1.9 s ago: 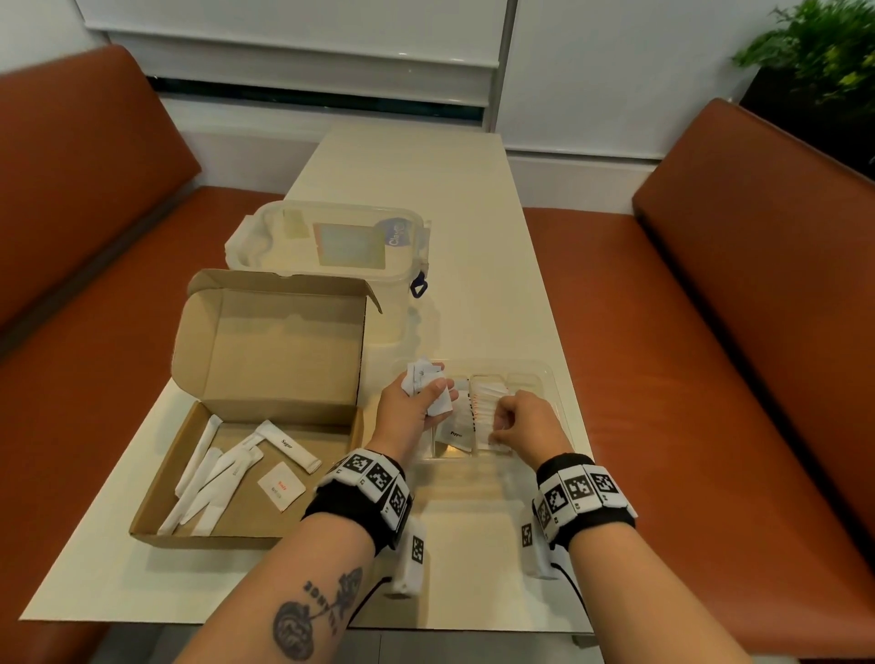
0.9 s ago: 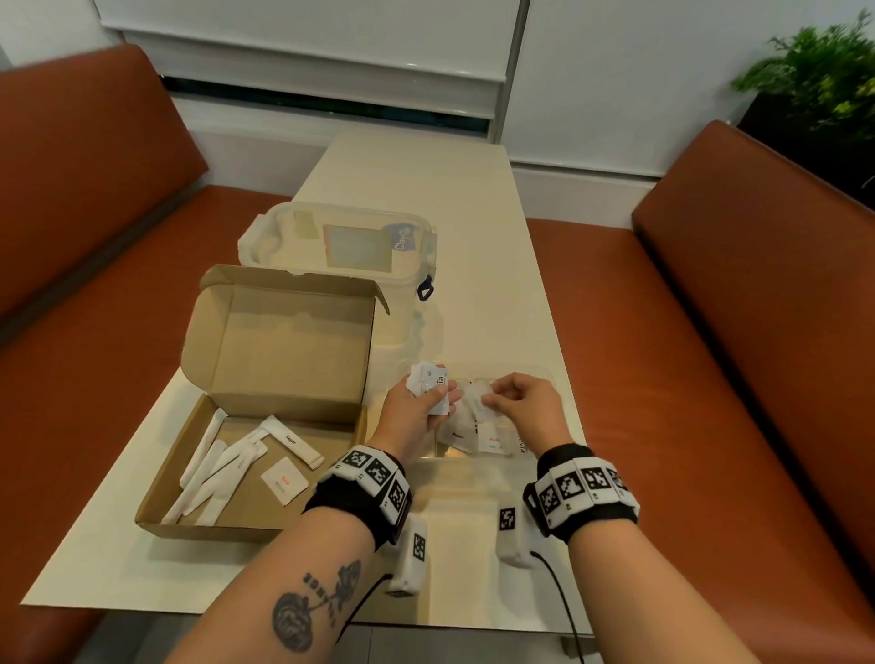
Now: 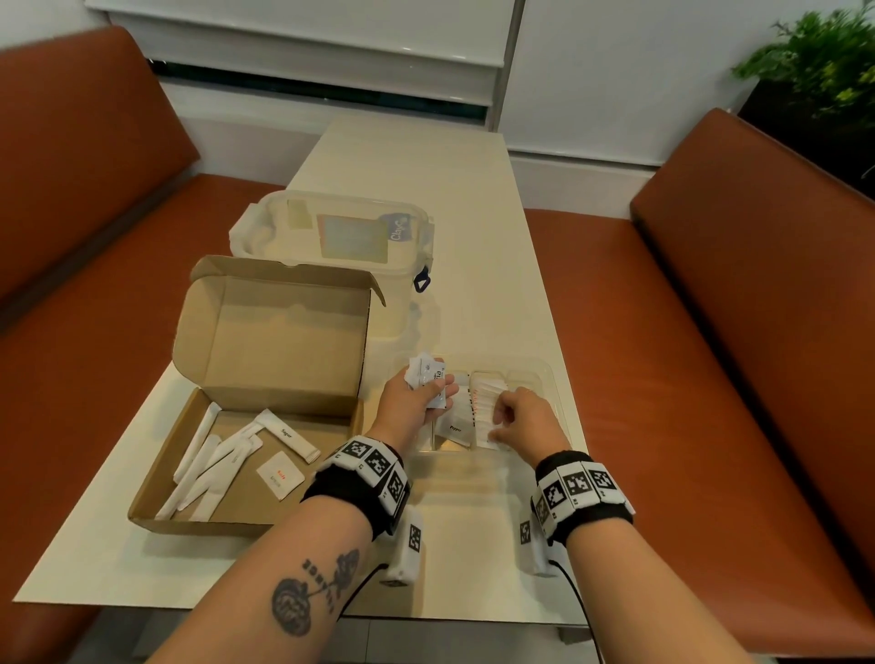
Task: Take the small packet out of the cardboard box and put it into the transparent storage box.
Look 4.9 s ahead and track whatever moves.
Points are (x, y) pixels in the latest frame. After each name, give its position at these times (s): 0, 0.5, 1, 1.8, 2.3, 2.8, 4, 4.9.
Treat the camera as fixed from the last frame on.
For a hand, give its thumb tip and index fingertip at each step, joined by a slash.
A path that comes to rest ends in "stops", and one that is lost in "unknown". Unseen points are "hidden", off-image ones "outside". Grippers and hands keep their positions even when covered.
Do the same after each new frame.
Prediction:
white and green Stevia packet: hidden hidden (477, 377) (527, 421) stops
left hand: (441, 378)/(440, 363) (465, 397)/(460, 375) (461, 386)/(459, 376) (457, 386)/(456, 372) (458, 383)/(454, 375) (435, 365)/(453, 363) (425, 369)/(441, 363) (433, 371)/(445, 364)
right hand: (492, 436)/(498, 424) (461, 381)/(462, 370) (495, 379)/(499, 384) (541, 393)/(527, 392) (525, 395)/(520, 388) (440, 382)/(459, 383) (462, 428)/(468, 428) (456, 395)/(463, 399)

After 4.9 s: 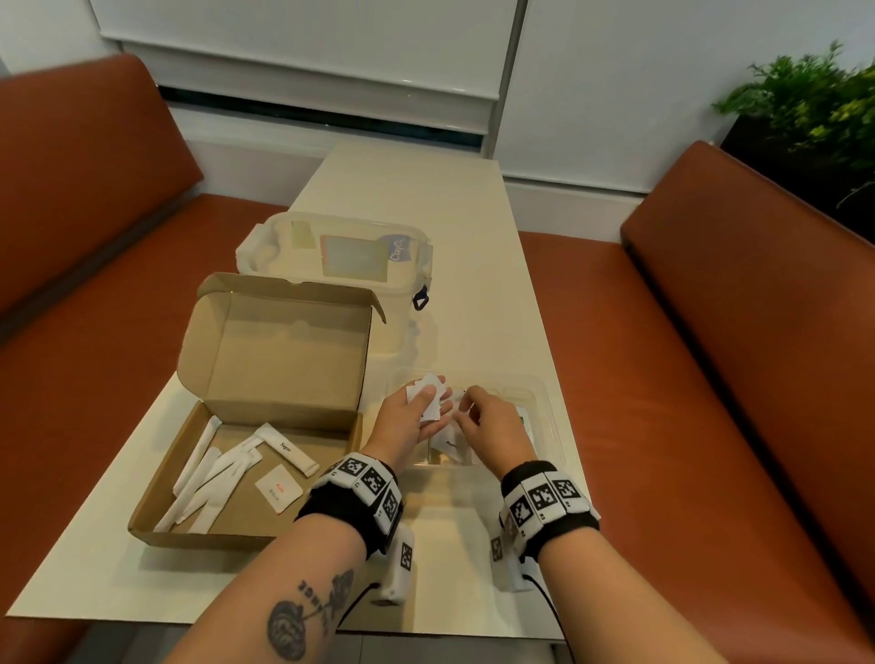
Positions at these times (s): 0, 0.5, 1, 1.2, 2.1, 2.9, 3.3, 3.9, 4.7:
bunch of small white packets: (425, 394) (433, 404) (434, 409) (424, 398) (404, 392) (406, 397) (414, 394) (415, 401) (421, 402)
small white packet: hidden (453, 392) (459, 401) (465, 400) (444, 432) (442, 428) hidden hidden hidden
small white packet: hidden hidden hidden hidden hidden hidden (444, 395) (458, 409) (485, 432)
left hand: (431, 386)/(442, 379) (438, 388)/(444, 385) (452, 417)/(453, 397) (435, 401)/(437, 384) (416, 389)/(419, 380) (419, 395)/(423, 386) (413, 376)/(427, 375) (419, 385)/(431, 379) (419, 382)/(436, 383)
right hand: (453, 410)/(460, 414) (461, 402)/(463, 406) (471, 403)/(474, 402) (475, 386)/(467, 384) (458, 434)/(448, 433) (459, 421)/(451, 425) (427, 397)/(435, 395) (463, 410)/(467, 410) (497, 446)/(496, 441)

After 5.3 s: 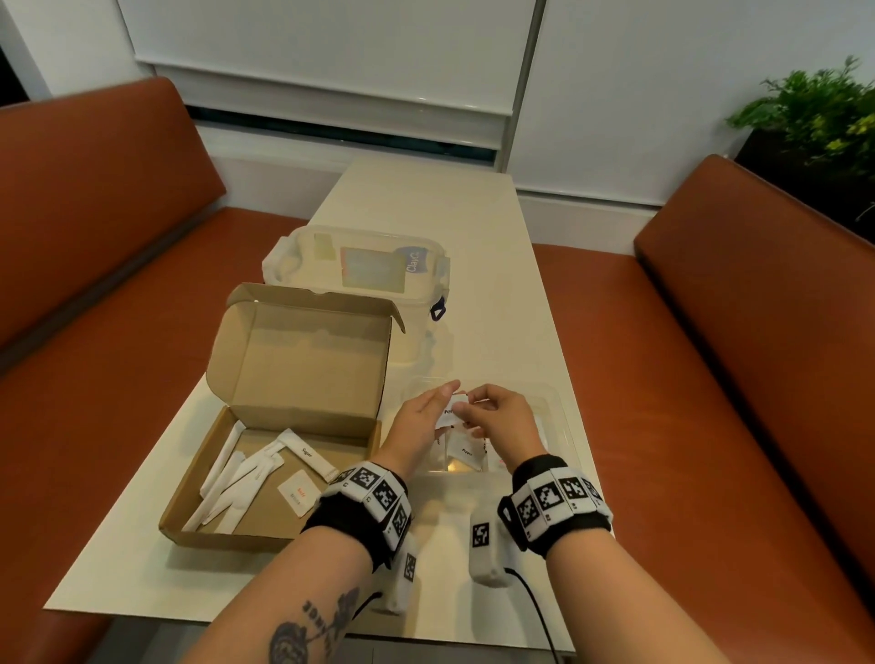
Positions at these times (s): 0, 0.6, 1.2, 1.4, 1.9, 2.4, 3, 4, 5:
bunch of white stick packets: (249, 479) (249, 479) (249, 479) (249, 479) (249, 479) (249, 479) (249, 479) (288, 446) (292, 461)
left hand: (448, 387)/(461, 381) (394, 425)/(402, 383) (393, 425)/(403, 383) (392, 425)/(404, 383) (390, 425)/(405, 384) (390, 426)/(404, 384) (403, 390)/(403, 377) (243, 454)/(222, 438) (264, 469)/(263, 472)
right hand: (457, 408)/(465, 405) (476, 437)/(475, 441) (480, 438)/(476, 445) (471, 436)/(467, 425) (463, 449)/(459, 439) (465, 439)/(464, 440) (422, 394)/(423, 395) (300, 488)/(312, 451) (295, 506)/(316, 482)

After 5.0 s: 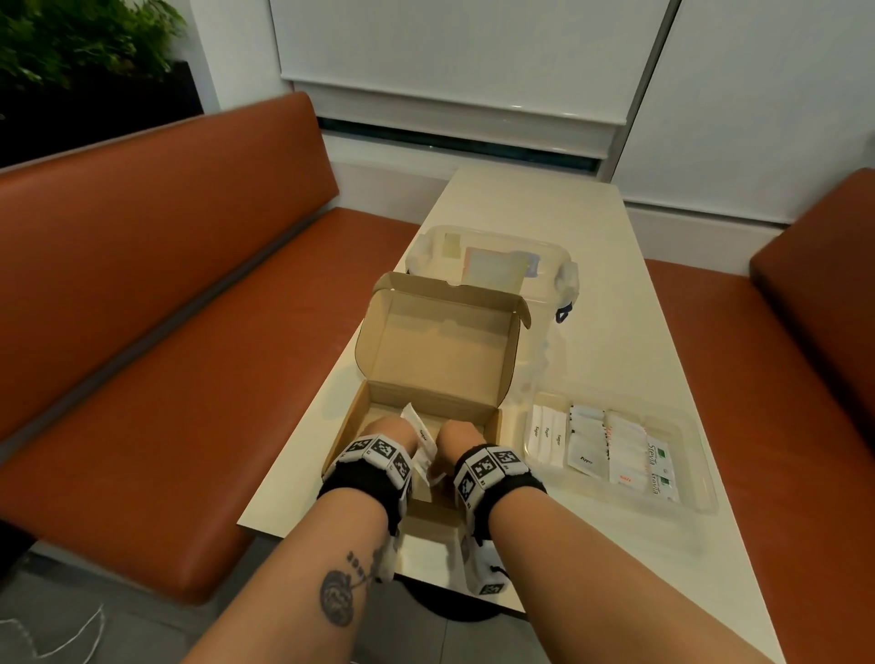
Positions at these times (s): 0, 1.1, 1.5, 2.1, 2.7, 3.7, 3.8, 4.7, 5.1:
bunch of white stick packets: (420, 438) (531, 382) (602, 393) (563, 399) (571, 400) (566, 380) (563, 379) (544, 388) (540, 385)
square white packet with red print: hidden (524, 427) (609, 443) (633, 458) (623, 464) hidden hidden hidden hidden
white stick packet: hidden hidden hidden hidden hidden (589, 402) (586, 404) (546, 443) (541, 443)
left hand: (400, 441)/(394, 444) (546, 346)/(536, 368) (620, 395)/(610, 386) (579, 389)/(573, 383) (581, 394)/(577, 387) (590, 392)/(583, 383) (585, 387)/(577, 382) (549, 359)/(558, 359) (546, 358)/(553, 358)
right hand: (427, 478)/(442, 460) (515, 432)/(540, 432) (598, 441)/(643, 444) (640, 454)/(644, 455) (626, 485)/(633, 472) (581, 420)/(593, 417) (581, 418)/(594, 416) (546, 438)/(546, 426) (529, 442)/(542, 413)

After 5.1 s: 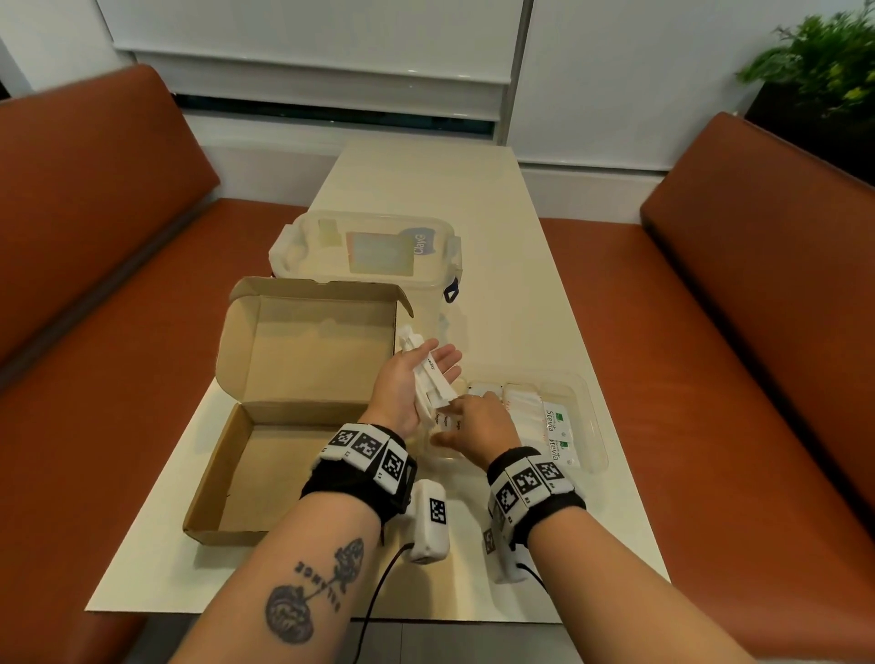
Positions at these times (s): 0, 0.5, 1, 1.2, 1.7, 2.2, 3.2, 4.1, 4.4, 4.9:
bunch of white stick packets: (428, 375) (443, 381) (445, 368) (453, 369) (423, 352) (423, 351) (443, 397) (438, 363) (430, 361) (447, 357)
white stick packet: hidden hidden (485, 373) (512, 360) (467, 395) (451, 427) hidden hidden hidden hidden
white stick packet: hidden hidden hidden hidden hidden hidden (471, 366) (471, 369) (469, 378) (490, 362)
left hand: (430, 346)/(440, 343) (449, 352)/(453, 345) (461, 357)/(460, 354) (475, 369)/(473, 359) (439, 343)/(439, 336) (439, 341)/(440, 333) (444, 362)/(451, 362) (459, 360)/(459, 363) (452, 357)/(454, 360) (483, 362)/(480, 358)
right hand: (429, 434)/(441, 400) (467, 364)/(468, 377) (503, 375)/(499, 362) (501, 355)/(517, 338) (465, 395)/(478, 367) (444, 420)/(452, 393) (467, 374)/(472, 379) (479, 378)/(476, 377) (473, 390)/(474, 383) (473, 369)/(489, 339)

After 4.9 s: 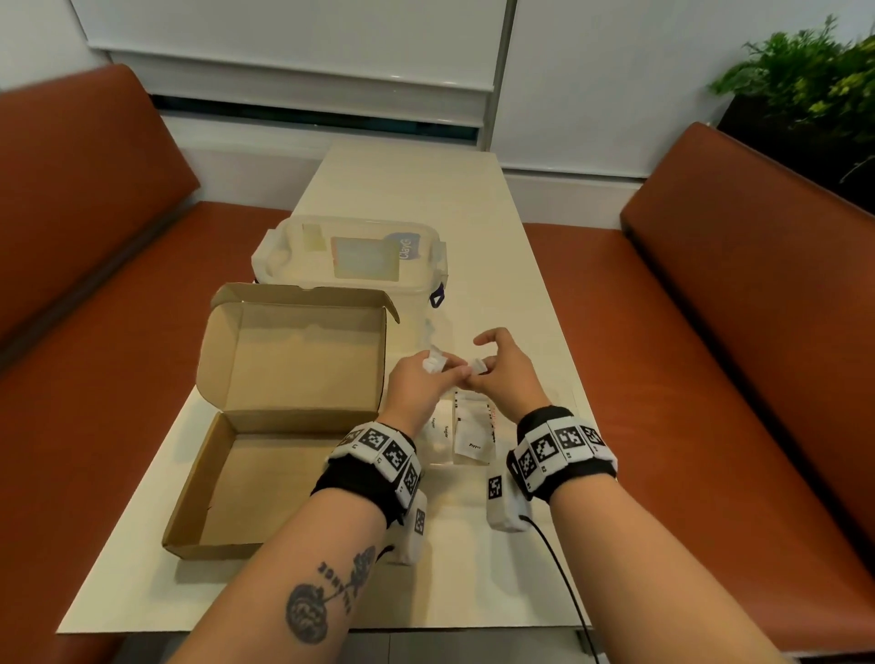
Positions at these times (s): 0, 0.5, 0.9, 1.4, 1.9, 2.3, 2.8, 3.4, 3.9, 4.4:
bunch of white stick packets: (433, 363) (425, 363) (408, 352) (425, 385) (429, 396) (424, 360) (400, 352) (400, 348) (435, 391) (421, 360)
white stick packet: (476, 367) (454, 360) (440, 412) (447, 425) hidden hidden hidden hidden hidden hidden
white stick packet: hidden hidden hidden hidden (451, 364) (467, 379) (448, 415) (428, 428) hidden hidden
left hand: (469, 367)/(466, 363) (444, 353)/(445, 354) (421, 342)/(431, 339) (425, 344)/(439, 338) (421, 345)/(434, 349) (451, 371)/(453, 361) (416, 347)/(426, 343) (413, 339)/(422, 332) (421, 334)/(424, 336) (444, 356)/(443, 350)
right hand: (459, 374)/(475, 344) (450, 368)/(461, 367) (456, 406)/(446, 407) (442, 425)/(444, 406) (463, 379)/(468, 380) (472, 383)/(474, 364) (443, 407)/(450, 403) (428, 431)/(427, 408) (440, 387)/(435, 383) (461, 393)/(465, 381)

